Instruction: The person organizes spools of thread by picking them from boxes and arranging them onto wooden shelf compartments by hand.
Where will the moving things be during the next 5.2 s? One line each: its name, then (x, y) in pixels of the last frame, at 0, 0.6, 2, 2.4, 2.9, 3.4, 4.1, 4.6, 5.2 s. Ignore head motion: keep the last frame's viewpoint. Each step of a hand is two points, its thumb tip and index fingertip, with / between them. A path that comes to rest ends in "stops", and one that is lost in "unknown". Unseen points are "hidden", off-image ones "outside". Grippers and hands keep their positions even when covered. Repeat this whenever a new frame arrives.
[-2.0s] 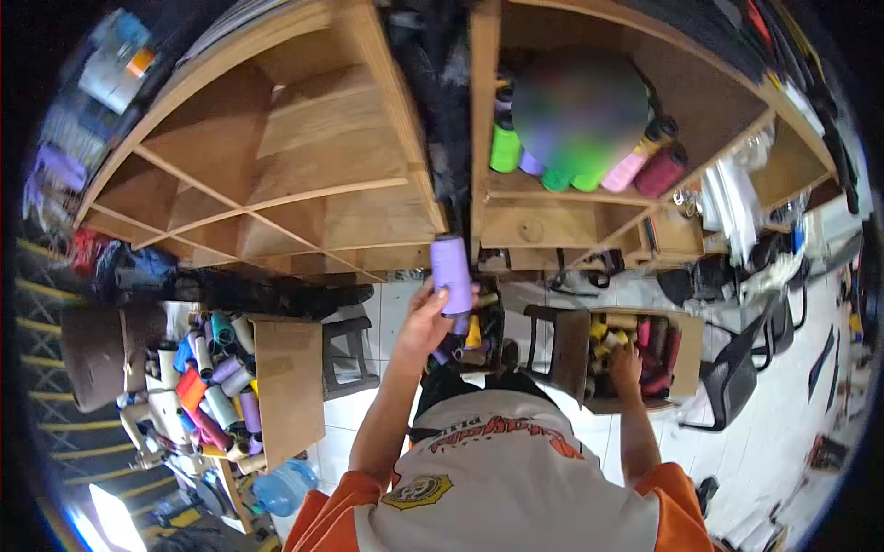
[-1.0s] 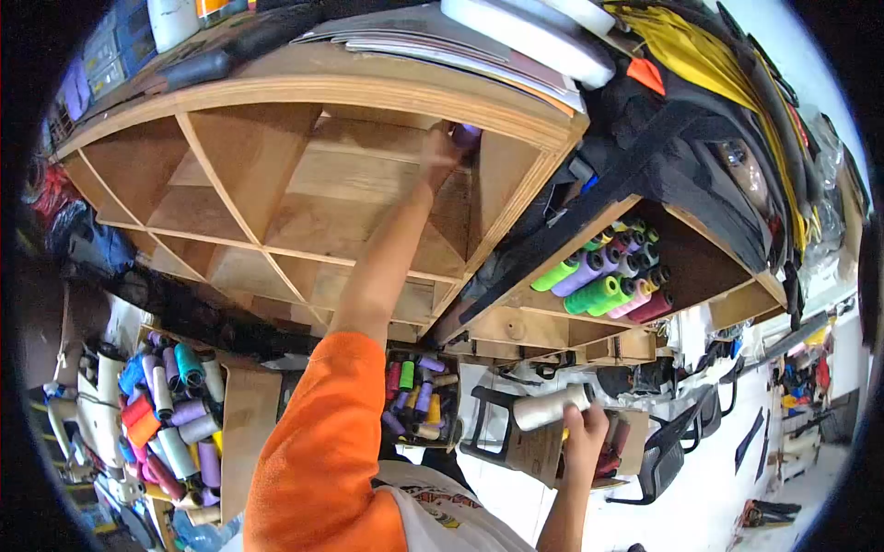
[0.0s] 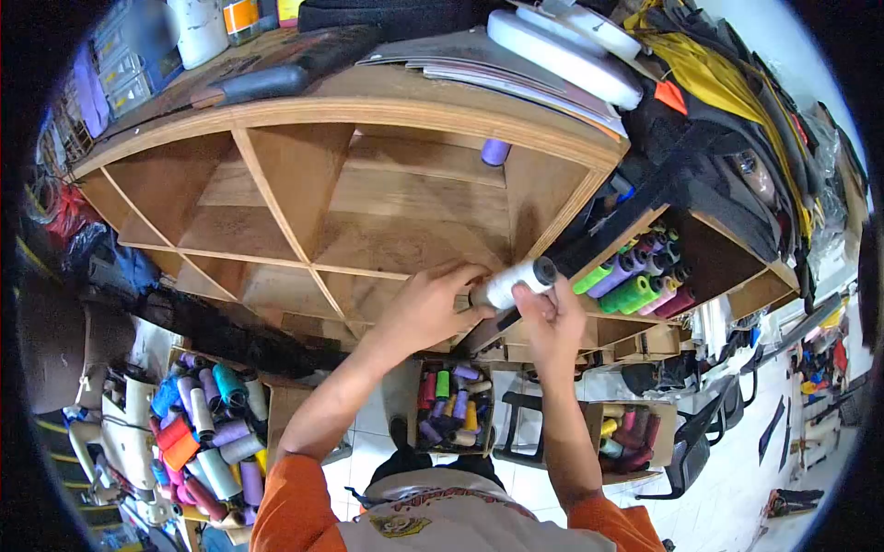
white thread spool: (514, 284) (460, 156) hidden hidden hidden (475, 142) stops
light blue thread spool: hidden hidden (625, 444) (644, 421) (568, 396) (450, 202) (451, 135) stops
grey-green thread spool: hidden hidden hidden hidden hidden (628, 404) (561, 419) (537, 345) (419, 140)
left hand: (486, 312)/(481, 273) (463, 166)/(447, 150) (579, 417)/(585, 405) (627, 433)/(638, 408) (562, 416)/(554, 396) (464, 229)/(438, 212) (459, 134)/(442, 116) (449, 152)/(436, 148) (429, 172)/(408, 151)
right hand: (517, 291)/(529, 271) (534, 327)/(548, 299) (631, 444)/(634, 433) (661, 420)/(652, 417) (604, 453)/(609, 441) (633, 405)/(636, 399) (567, 424)/(579, 410) (539, 349)/(551, 334) (443, 305)/(473, 257)

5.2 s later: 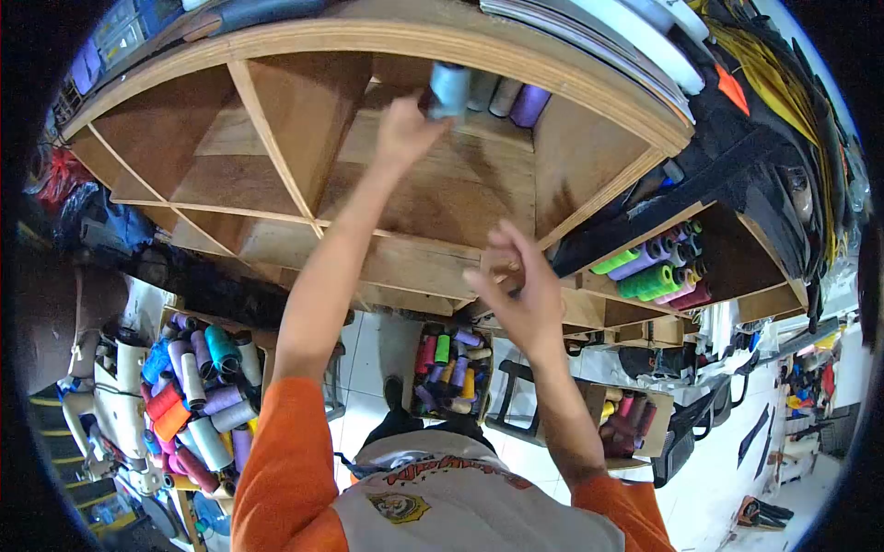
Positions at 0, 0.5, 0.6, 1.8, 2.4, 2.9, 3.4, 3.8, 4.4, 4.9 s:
dark brown thread spool: (635, 407) (635, 407) (635, 407) (635, 407) (644, 401) (623, 395) (441, 126) (425, 79) stops
maroon thread spool: hidden hidden hidden (663, 408) (668, 403) (664, 398) (525, 391) (536, 405) (519, 352) (427, 195)
left hand: (457, 126)/(434, 101) (457, 85)/(441, 70) (454, 86)/(440, 73) (618, 418)/(623, 406) (611, 407)/(617, 395) (617, 423)/(619, 387) (464, 165)/(440, 145) (432, 88)/(412, 68) (435, 138)/(425, 119) (437, 216)/(420, 193)
right hand: (467, 278)/(504, 226) (559, 365)/(572, 344) (568, 366)/(580, 346) (636, 413)/(663, 409) (643, 408)/(670, 401) (628, 401)/(657, 376) (525, 382)/(523, 358) (541, 392)/(542, 380) (527, 343)/(536, 316) (466, 206)/(449, 194)

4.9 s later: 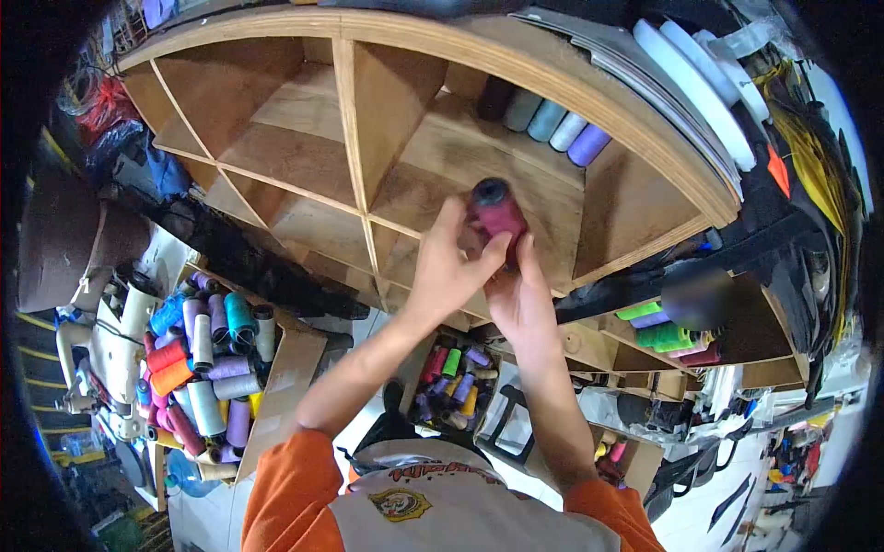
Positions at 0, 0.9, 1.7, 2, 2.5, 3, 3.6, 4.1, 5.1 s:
maroon thread spool: (500, 218) (480, 92) hidden hidden hidden hidden hidden hidden hidden
crimson thread spool: hidden hidden hidden hidden hidden (614, 468) (646, 483) (613, 466) (573, 431)
lavender thread spool: (619, 488) (619, 488) (619, 488) hidden hidden hidden (636, 498) (622, 471) (593, 428)
maroon thread spool: hidden hidden hidden hidden (608, 481) (608, 481) (608, 480) (609, 479) (666, 447)
left hand: (500, 239)/(487, 213) (467, 92)/(459, 73) (521, 289)/(514, 287) (603, 436)/(600, 431) (605, 438)/(602, 431) (595, 434)/(595, 428) (645, 485)/(651, 461) (627, 458)/(621, 454) (583, 409)/(595, 404)
right hand: (526, 235)/(510, 219) (553, 391)/(546, 382) (621, 468)/(621, 464) (615, 476)/(636, 475) (611, 474)/(624, 473) (614, 473)/(622, 474) (644, 496)/(650, 477) (606, 476)/(615, 473) (642, 470)/(641, 448)

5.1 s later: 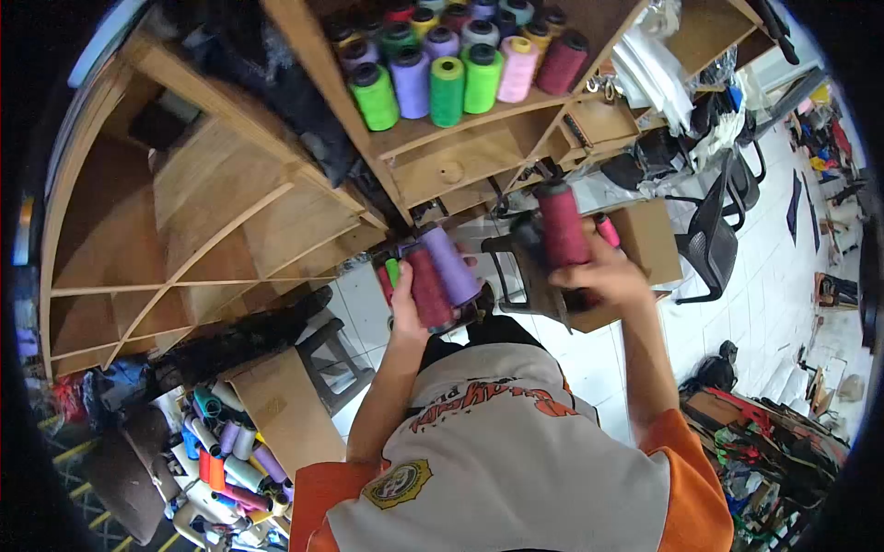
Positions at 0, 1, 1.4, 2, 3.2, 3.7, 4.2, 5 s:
crimson thread spool: (427, 287) (235, 386) (237, 396) (222, 394) (231, 389) (230, 387) (213, 388) (203, 398)
lavender thread spool: (450, 266) (222, 367) (224, 377) (205, 371) (209, 378) (209, 375) (191, 374) (129, 210)
maroon thread spool: (561, 225) (137, 252) (125, 174) (141, 155) hidden hidden hidden hidden
navy blue thread spool: (533, 241) (165, 421) (168, 416) (153, 415) (107, 211) (110, 211) (92, 235) (92, 235)
left hand: (400, 261)/(442, 234) (221, 385)/(230, 336) (224, 395)/(229, 352) (208, 392)/(212, 351) (216, 380)/(213, 362) (216, 379)/(214, 360) (201, 382)/(198, 357) (190, 389)/(188, 370)
right hand: (557, 278)/(552, 242) (150, 251)/(155, 220) (131, 191)/(134, 162) (145, 162)/(143, 141) (118, 185)/(110, 160) (136, 188)/(125, 159) (155, 232)/(162, 218) (130, 223)/(138, 203)

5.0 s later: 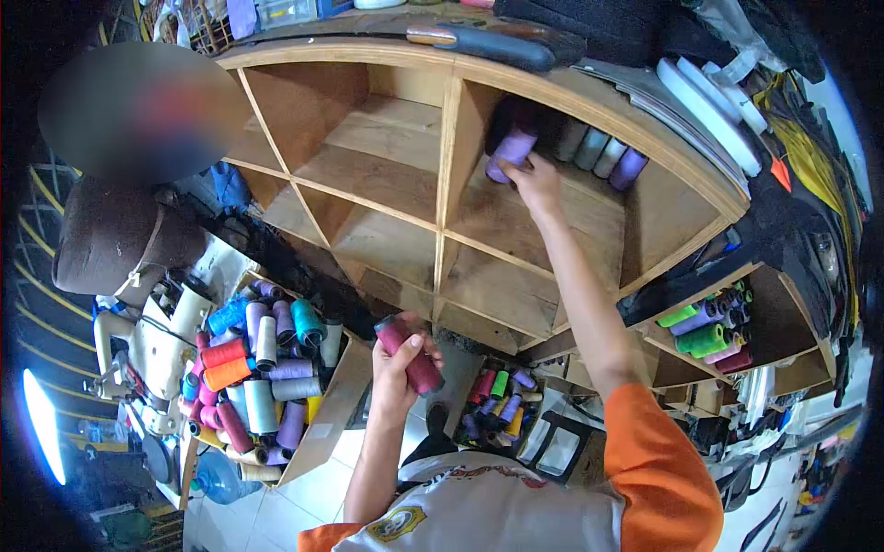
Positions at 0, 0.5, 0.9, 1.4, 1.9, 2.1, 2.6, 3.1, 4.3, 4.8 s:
crimson thread spool: (409, 356) (397, 366) (439, 352) (530, 344) (557, 341) (558, 338) (571, 320) (594, 313) (563, 305) (512, 390)
left hand: (417, 339)/(413, 317) (376, 343)/(409, 309) (414, 339)/(432, 292) (504, 351)/(508, 332) (498, 343)/(507, 336) (483, 340)/(489, 329) (460, 395)/(467, 382) (310, 395)/(318, 384) (507, 329)/(515, 330) (510, 373)/(502, 369)
right hand: (500, 162)/(511, 159) (490, 162)/(513, 154) (445, 397)/(459, 340) (567, 351)/(526, 359) (590, 352)/(547, 358) (591, 352)/(549, 354) (595, 340)/(568, 334) (613, 330)/(592, 323) (571, 344)/(581, 319) (540, 403)/(540, 366)

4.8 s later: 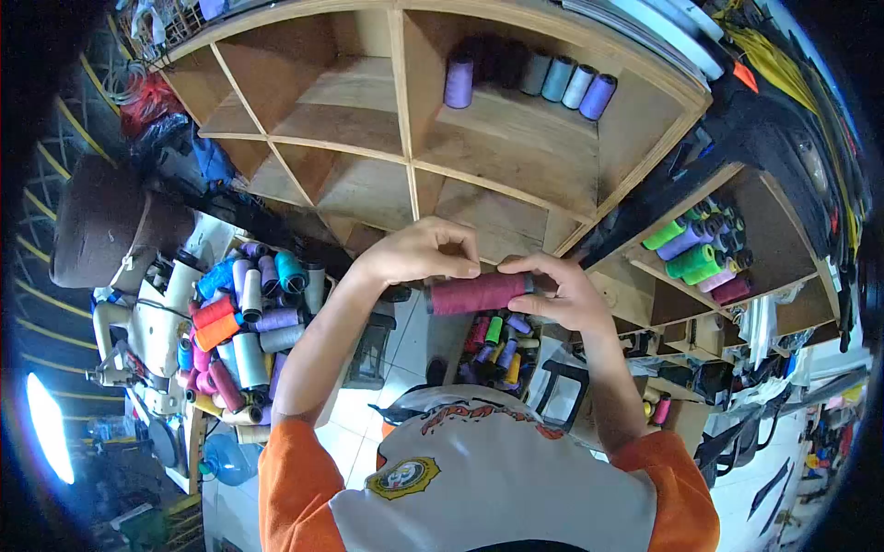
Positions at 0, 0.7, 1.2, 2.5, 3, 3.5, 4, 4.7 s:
crimson thread spool: (479, 293) (483, 225) (494, 180) (451, 94) stops
yellow thread spool: hidden hidden hidden (684, 401) (643, 412) (682, 409) (665, 375) (511, 177)
yellow thread spool: hidden hidden hidden (632, 395) (632, 395) (632, 395) (634, 395) (682, 388)
left hand: (476, 274)/(468, 272) (489, 234)/(485, 211) (463, 219)/(460, 206) (593, 323)/(588, 331) (680, 404)/(678, 403) (673, 405)/(672, 394) (651, 371)/(653, 354) (498, 174)/(476, 146)
right hand: (512, 305)/(508, 267) (501, 262)/(518, 229) (479, 212)/(494, 191) (651, 344)/(653, 336) (642, 403)/(636, 416) (677, 411)/(672, 410) (631, 393)/(630, 403) (696, 398)/(701, 386)

